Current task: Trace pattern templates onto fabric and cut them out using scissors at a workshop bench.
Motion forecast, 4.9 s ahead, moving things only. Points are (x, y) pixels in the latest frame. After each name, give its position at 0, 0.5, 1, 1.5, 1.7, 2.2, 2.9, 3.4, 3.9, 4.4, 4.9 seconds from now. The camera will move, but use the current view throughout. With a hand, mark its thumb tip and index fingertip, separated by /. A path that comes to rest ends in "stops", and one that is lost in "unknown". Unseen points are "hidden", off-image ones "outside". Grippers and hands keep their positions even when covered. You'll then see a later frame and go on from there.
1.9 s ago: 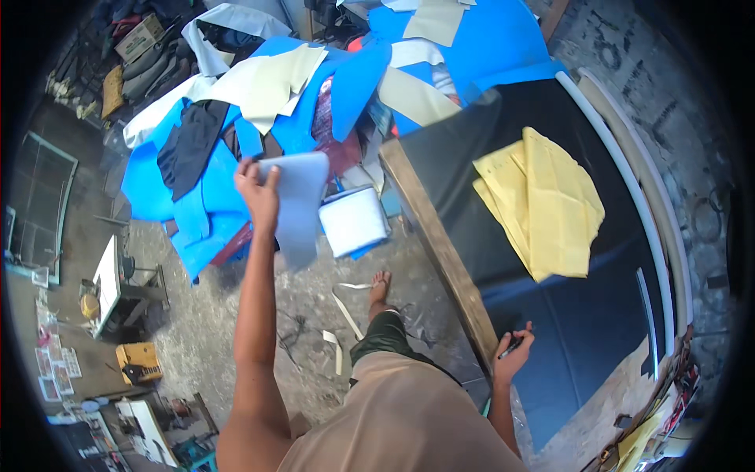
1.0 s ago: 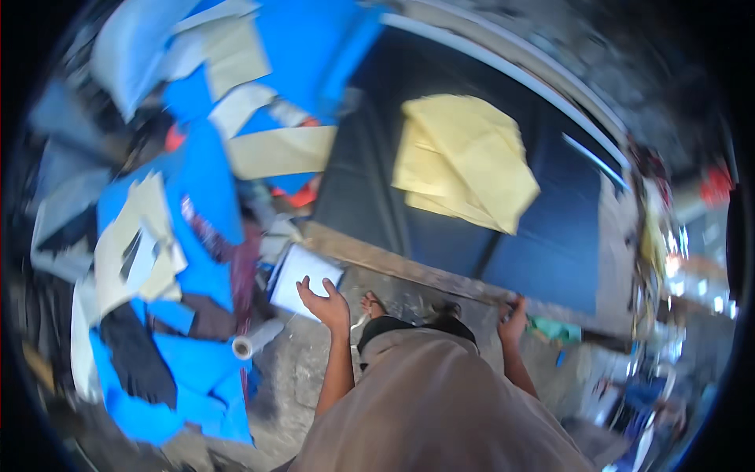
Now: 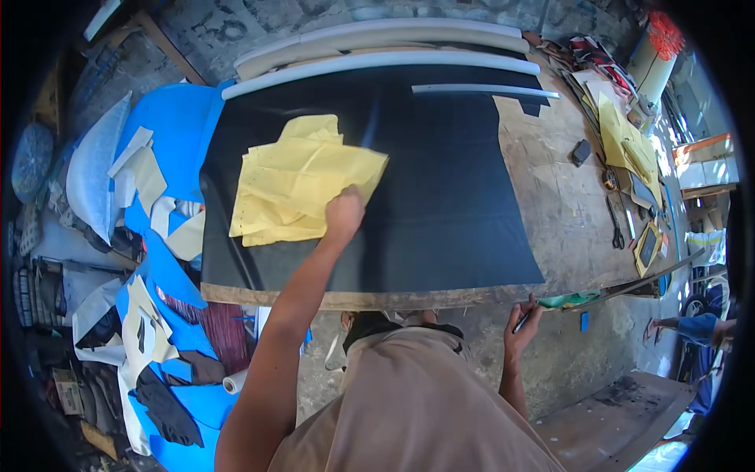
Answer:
silver pen: (521, 321) (508, 286) (505, 286) (476, 262) (457, 254) (463, 174) (290, 132) (308, 172) (328, 148) (460, 156) (530, 256)
rectangular yellow paper template: (319, 177) (425, 217) (432, 188) (433, 198) (433, 199) (413, 145) (251, 103) (241, 206) (258, 183) (281, 126) (281, 126)
small yellow paper template: hidden (303, 173) (303, 173) (303, 173) (303, 173) (289, 164) (247, 219) (253, 244) (264, 224) (278, 160) (278, 160)
large yellow paper template: (271, 212) (271, 212) (271, 212) (271, 212) (271, 212) (271, 212) (271, 212) (271, 212) (309, 142) (347, 115) (347, 115)
left hand: (357, 202)/(354, 201) (392, 197)/(394, 176) (388, 169)/(388, 162) (356, 203)/(345, 182) (318, 209)/(303, 196) (300, 201)/(274, 189) (250, 267)/(247, 258) (249, 255)/(251, 260) (247, 229)/(248, 231) (223, 203)/(222, 211) (218, 269)/(207, 277)
right hand: (517, 305)/(521, 302) (501, 273)/(507, 273) (498, 274)/(504, 274) (471, 250)/(476, 244) (461, 239)/(459, 232) (453, 157)/(457, 158) (279, 121)/(275, 120) (295, 175)/(298, 165) (329, 146)/(334, 133) (453, 152)/(457, 148) (528, 252)/(539, 256)

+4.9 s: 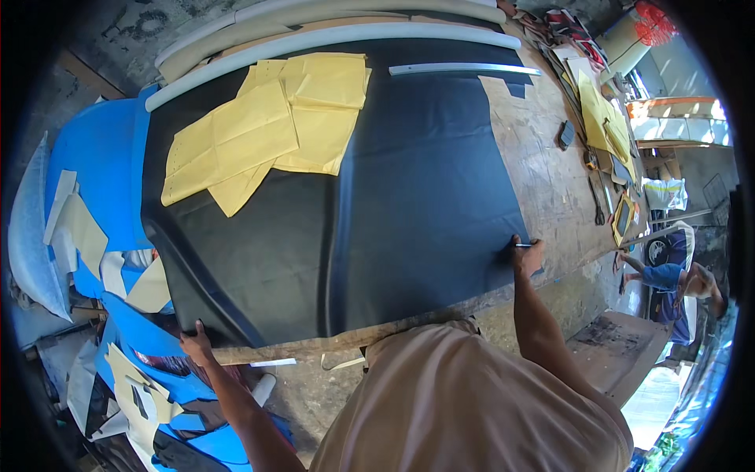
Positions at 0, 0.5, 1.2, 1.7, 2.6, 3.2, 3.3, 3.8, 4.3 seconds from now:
silver pen: (523, 245) (541, 254) (538, 270) (510, 231) (356, 95) (515, 53) (537, 97) (529, 225) (511, 261)
rectangular yellow paper template: (231, 139) (231, 139) (231, 139) (231, 139) (201, 169) (193, 179) stops
small yellow paper template: (238, 189) (238, 189) (238, 189) (238, 189) (187, 216) (171, 213) (165, 219) stops
large yellow paper template: (322, 116) (322, 116) (322, 116) (322, 116) (284, 113) (349, 82) (369, 106) (419, 222) (442, 216)
black vinyl fabric sheet: (336, 201) (336, 203) (335, 211) (327, 91) stops
left hand: (194, 324)/(185, 335) (189, 330)/(184, 346) (176, 347)/(172, 362) (206, 239)/(186, 227) (210, 230)/(209, 218) (223, 238)/(211, 220) (235, 226)/(227, 216) (317, 201)/(304, 189) (386, 252)/(383, 233)
right hand: (520, 241)/(531, 245) (527, 251)/(540, 251) (530, 270)/(542, 269) (515, 222)/(516, 220) (347, 98)/(358, 89) (497, 41)/(511, 45) (526, 85)/(538, 92) (524, 218)/(534, 222) (507, 245)/(509, 247)

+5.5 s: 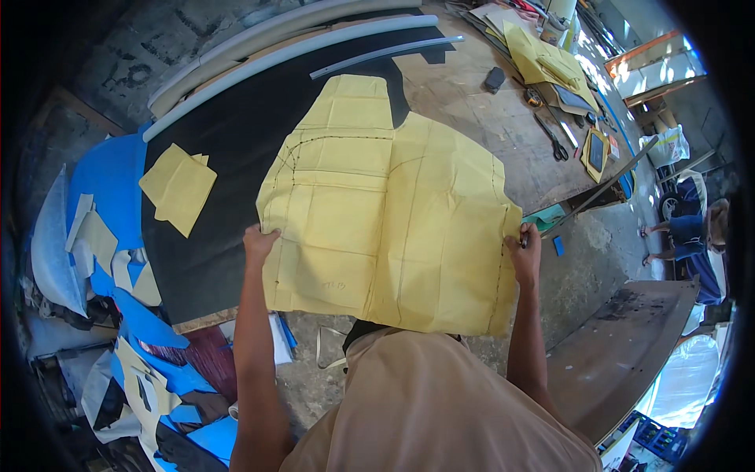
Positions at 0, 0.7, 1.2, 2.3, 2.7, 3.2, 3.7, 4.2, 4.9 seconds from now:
silver pen: (524, 240) (449, 180) (439, 162) (390, 157) (390, 157) (388, 154) (440, 185) (459, 205) (461, 199)
large yellow paper template: (387, 224) (300, 210) (322, 192) (315, 181) (308, 171) (307, 165) (324, 179) (328, 181) (317, 180)
left hand: (278, 234)/(267, 226) (181, 255)/(170, 242) (227, 253)/(211, 248) (226, 156)/(217, 155) (224, 128)/(220, 123) (287, 172)/(275, 153) (321, 222)/(299, 191) (323, 249)/(302, 204) (321, 254)/(299, 208)
right hand: (510, 241)/(519, 234) (439, 181)/(446, 170) (433, 163)/(442, 154) (379, 152)/(385, 137) (377, 153)/(387, 137) (372, 151)/(386, 135) (425, 189)/(423, 165) (447, 216)/(439, 184) (448, 217)/(443, 183)

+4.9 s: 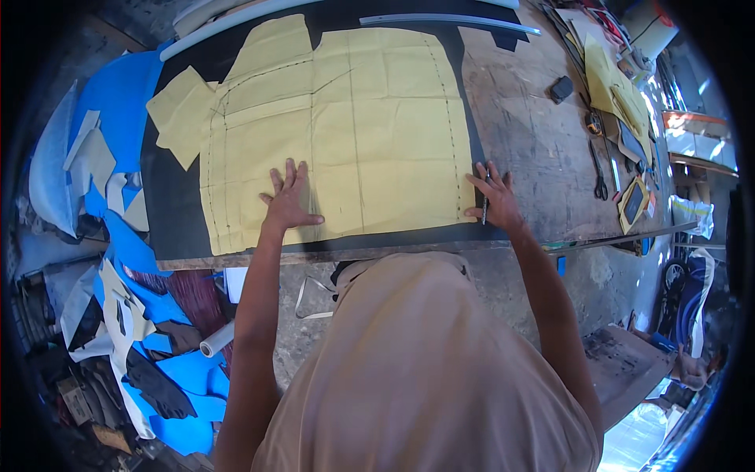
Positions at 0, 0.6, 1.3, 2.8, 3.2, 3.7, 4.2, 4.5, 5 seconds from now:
silver pen: (485, 201) (481, 204) (484, 202) (531, 141) (563, 88) (555, 93) (435, 215) (456, 207) (465, 197)
dark brake pad weight: (562, 88) (562, 88) (562, 88) (562, 88) (552, 91) (551, 83) (421, 202) (430, 200) (433, 199)
left hand: (319, 220)/(305, 165) (369, 214)/(362, 171) (357, 229)/(360, 169) (355, 236)/(353, 170) (356, 233)/(356, 170) (356, 231)/(359, 168) (355, 227)/(359, 164) (363, 221)/(357, 164) (340, 221)/(335, 171)
right hand: (466, 215)/(470, 176) (463, 212)/(468, 179) (465, 213)/(467, 178) (522, 131)/(528, 126) (555, 84)/(569, 93) (550, 96)/(553, 90) (443, 210)/(422, 198) (451, 211)/(441, 193) (456, 205)/(451, 187)

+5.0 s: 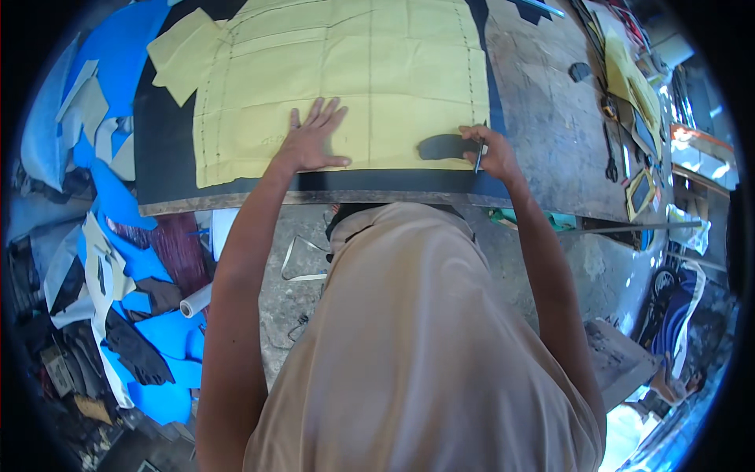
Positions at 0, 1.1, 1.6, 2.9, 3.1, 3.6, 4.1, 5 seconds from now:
silver pen: (480, 151) (457, 159) (467, 153) (494, 164) (496, 165) (496, 165) (501, 170) (435, 42)
large yellow paper template: (336, 83) (340, 74) (336, 76) (335, 96) (334, 96) (328, 104) stops
left hand: (343, 163)/(344, 110) (411, 165)/(420, 115) unknown
right hand: (470, 159)/(467, 138) (456, 162)/(454, 149) (467, 155)/(465, 146) (487, 169)/(486, 147) (487, 171)/(484, 139) (481, 173)/(494, 160) (484, 177)/(497, 162) (437, 38)/(437, 27)

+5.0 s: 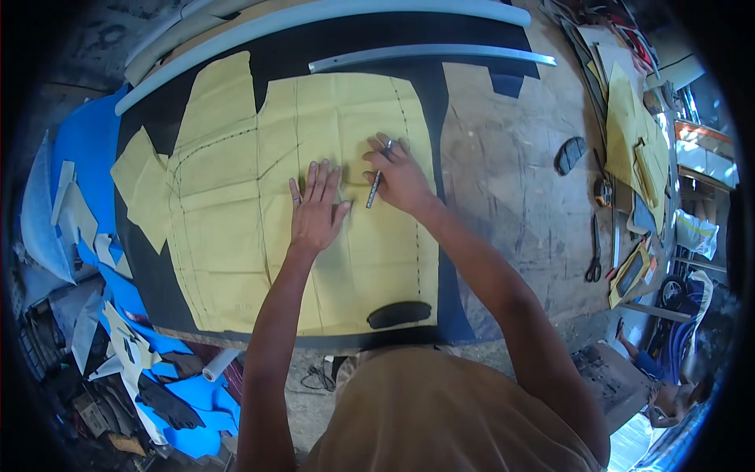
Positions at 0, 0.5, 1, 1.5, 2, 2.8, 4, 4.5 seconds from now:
silver pen: (376, 181) (412, 63) (352, 132) (556, 124) (585, 159) (376, 125) (383, 339) (365, 334)
long metal ruler: (433, 51) (438, 35) (438, 36) (438, 36) (438, 36) (438, 36) hidden hidden
dark brake pad weight: (570, 155) (570, 155) (570, 155) (570, 155) (583, 155) (339, 94) hidden hidden
left hand: (344, 205)/(334, 173) (347, 188)/(337, 155) (331, 152)/(324, 121) unknown
right hand: (379, 170)/(377, 156) (407, 57)/(405, 51) (353, 127)/(350, 111) (542, 122)/(559, 118) (575, 151)/(583, 158) (375, 124)/(377, 119) (368, 329)/(365, 328) (344, 330)/(344, 328)

